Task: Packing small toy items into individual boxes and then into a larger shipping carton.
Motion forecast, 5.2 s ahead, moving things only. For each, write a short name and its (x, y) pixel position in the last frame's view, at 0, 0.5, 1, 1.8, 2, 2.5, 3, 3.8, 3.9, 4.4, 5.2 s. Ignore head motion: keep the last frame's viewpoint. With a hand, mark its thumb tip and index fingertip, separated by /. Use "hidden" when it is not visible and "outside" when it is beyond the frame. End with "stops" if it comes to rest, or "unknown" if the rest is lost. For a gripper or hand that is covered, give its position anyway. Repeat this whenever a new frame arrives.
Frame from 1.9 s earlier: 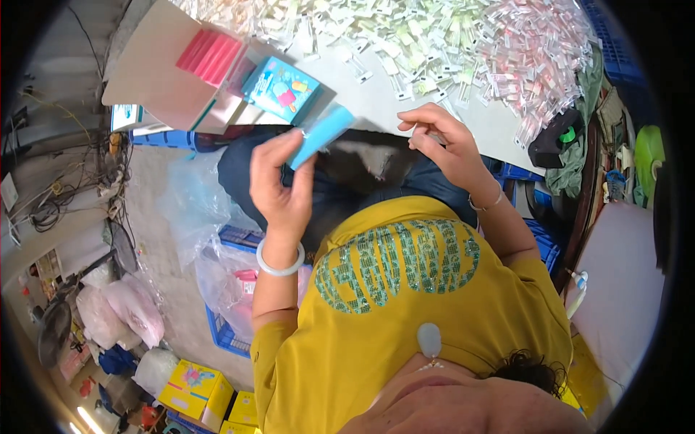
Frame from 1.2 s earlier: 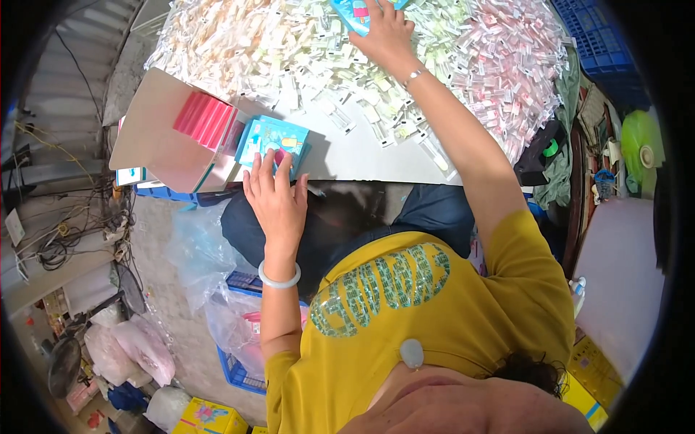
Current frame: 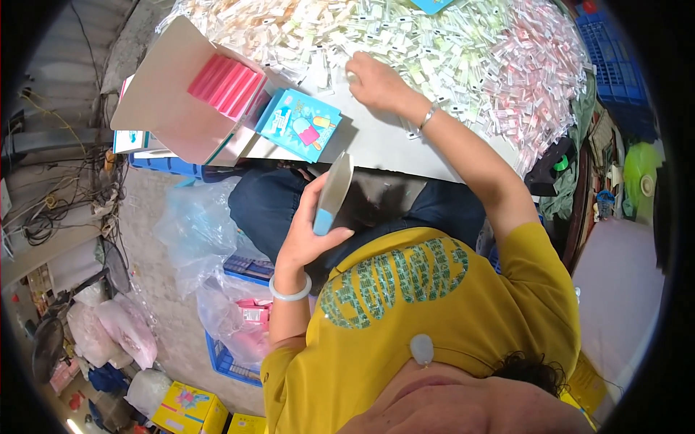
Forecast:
small blue popsicle-print box: (332, 195) (304, 200) (303, 198) (327, 192) (344, 189) (353, 197) (333, 191) (372, 188) (387, 195) (414, 209) (407, 215)
handful of small wrapped toys: (352, 74) hidden hidden (382, 66) (430, 41) (409, 122) (354, 109) (531, 132) (531, 133) (482, 157) (412, 187)
left hand: (350, 235)/(329, 175) (298, 228)/(315, 174) (297, 224)/(315, 174) (323, 205)/(339, 173) (341, 198)/(354, 171) (353, 204)/(364, 180) (333, 196)/(342, 174) (365, 197)/(378, 171) (371, 202)/(395, 178) (386, 196)/(426, 195) (387, 226)/(419, 194)
right hand: (357, 85)/(348, 73) (243, 63)/(225, 55) (328, 24)/(314, 17) (399, 64)/(376, 43) (416, 49)/(416, 26) (408, 117)/(397, 110) (355, 127)/(358, 117) (522, 129)/(540, 131) (520, 130)/(540, 131) (477, 151)/(450, 151) (435, 184)/(418, 174)

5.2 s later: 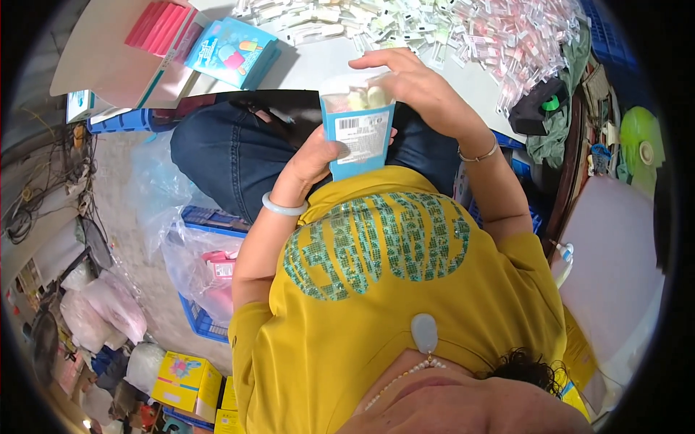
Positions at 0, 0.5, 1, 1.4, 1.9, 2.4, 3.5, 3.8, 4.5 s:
small blue popsicle-print box: (358, 136) (354, 161) (353, 171) (354, 167) (352, 171) (354, 171) (354, 172) (353, 174) (216, 50)
handful of small wrapped toys: (359, 100) (348, 130) (350, 139) (351, 146) hidden hidden hidden hidden hidden
left hand: (329, 146)/(376, 116) (343, 155)/(316, 105) (338, 175)/(332, 148) (330, 172)/(321, 134) (328, 171)/(324, 151) (333, 161)/(332, 145) (334, 160)/(328, 148) (333, 177)/(328, 153) (226, 80)/(225, 60)
right hand: (387, 93)/(368, 86) (376, 132)/(364, 121) (375, 152)/(365, 142) (382, 131)/(369, 126) (370, 158)/(365, 144) (372, 149)/(361, 137) (364, 144)/(357, 140) (370, 164)/(355, 144) (370, 44)/(365, 36)

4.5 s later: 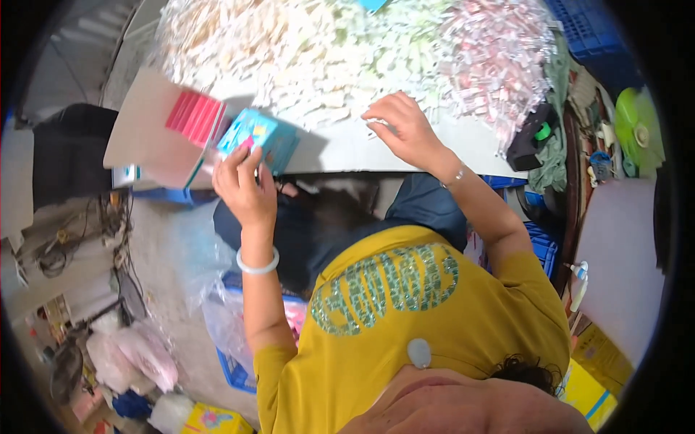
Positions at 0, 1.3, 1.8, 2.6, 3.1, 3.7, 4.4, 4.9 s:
small blue popsicle-print box: (372, 3) (351, 183) (352, 214) (359, 212) (355, 213) (360, 207) (374, 219) (377, 224)
handful of small wrapped toys: hidden hidden (374, 26) (499, 111) (432, 158) (400, 127) (374, 170) (364, 200)
left hand: (259, 165)/(257, 149) (305, 174)/(339, 149) (305, 213)/(349, 174) (312, 201)/(349, 171) (304, 200)/(357, 180) (320, 192)/(365, 176) (353, 210)/(373, 183) (363, 218)/(340, 174)
right hand: (374, 124)/(368, 118) (372, 164)/(351, 155) (374, 32)/(375, 18) (491, 106)/(503, 102) (438, 160)/(421, 154) (383, 135)/(377, 121) (359, 193)/(347, 160) (381, 191)/(373, 195)

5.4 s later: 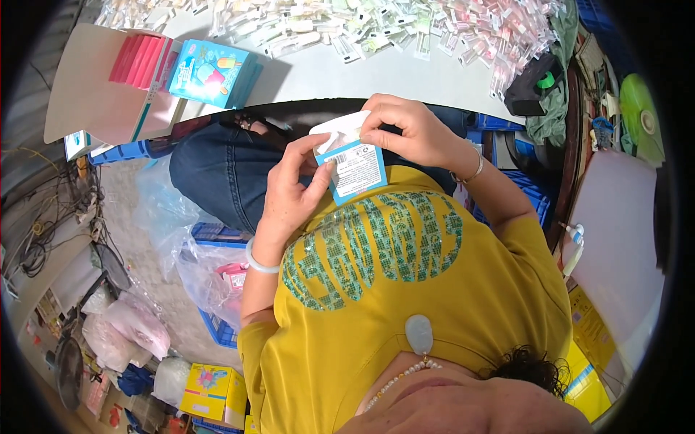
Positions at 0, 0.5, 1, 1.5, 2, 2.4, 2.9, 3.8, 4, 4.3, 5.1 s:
left hand: (330, 166)/(320, 137) (333, 163)/(325, 150) (337, 161)/(329, 149) (339, 162)/(334, 155) (338, 168)/(304, 146) (334, 167)/(316, 145) (335, 168)/(313, 147) (337, 160)/(327, 151) (335, 160)/(330, 141) (337, 166)/(331, 155) (331, 157)/(327, 150)
right hand: (369, 141)/(363, 135) (373, 124)/(361, 122) (370, 149)/(365, 138) (367, 152)/(360, 142) (368, 150)/(366, 142) (365, 146)/(359, 121) (356, 121)/(357, 125) (368, 150)/(361, 138) (369, 148)/(356, 138) (369, 156)/(359, 144) (365, 147)/(358, 140)

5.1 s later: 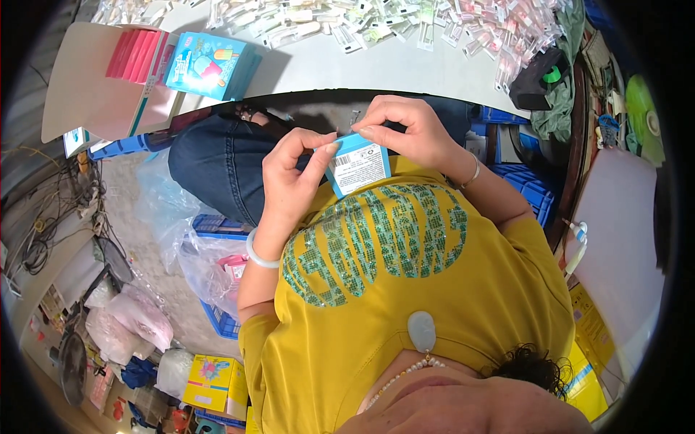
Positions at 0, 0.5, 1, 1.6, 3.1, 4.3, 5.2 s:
small blue popsicle-print box: (357, 164) (357, 168) (188, 57) (223, 58) hidden hidden hidden
stack of small blue boxes: (214, 69) (214, 69) (214, 69) (217, 64) (279, 49) (91, 91) (101, 91)
left hand: (332, 148)/(327, 141) (340, 171)/(334, 159) (182, 120)/(186, 106) (191, 72)/(203, 75) (317, 84)/(222, 55) (118, 91)/(45, 119) (140, 97)/(61, 127)
right hand: (366, 138)/(358, 131) (374, 160)/(357, 145) (246, 51)/(215, 50) (212, 57)/(229, 33) (286, 6)/(265, 12) (138, 52)/(129, 49) (142, 36)/(130, 22)

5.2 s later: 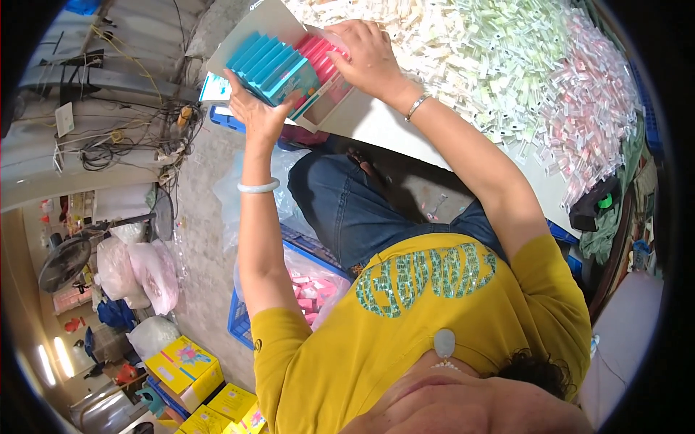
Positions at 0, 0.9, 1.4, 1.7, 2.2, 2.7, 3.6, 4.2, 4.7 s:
stack of small blue boxes: (273, 71) (339, 107) (334, 120) (340, 118) (340, 113) (339, 111) (349, 123) (354, 116) (365, 105)
open display carton holding pink boxes: (304, 74) (355, 91) (354, 96) (354, 96) (355, 100) (356, 98) (355, 101) (365, 100) (381, 105)
left hand: (300, 98)/(222, 72) (370, 161)/(287, 100) (366, 158)/(281, 107) (358, 149)/(286, 105) (372, 155)/(302, 106) (369, 154)/(306, 109) (360, 145)/(306, 108) (343, 116)/(301, 99) (349, 103)/(316, 73)
right hand: (331, 52)/(326, 34) (369, 96)/(359, 71) (320, 96)/(313, 82) (320, 89)/(319, 81) (373, 137)/(369, 124) (371, 134)/(366, 125) (352, 100)/(348, 96) (381, 74)/(381, 57) (411, 83)/(415, 52)

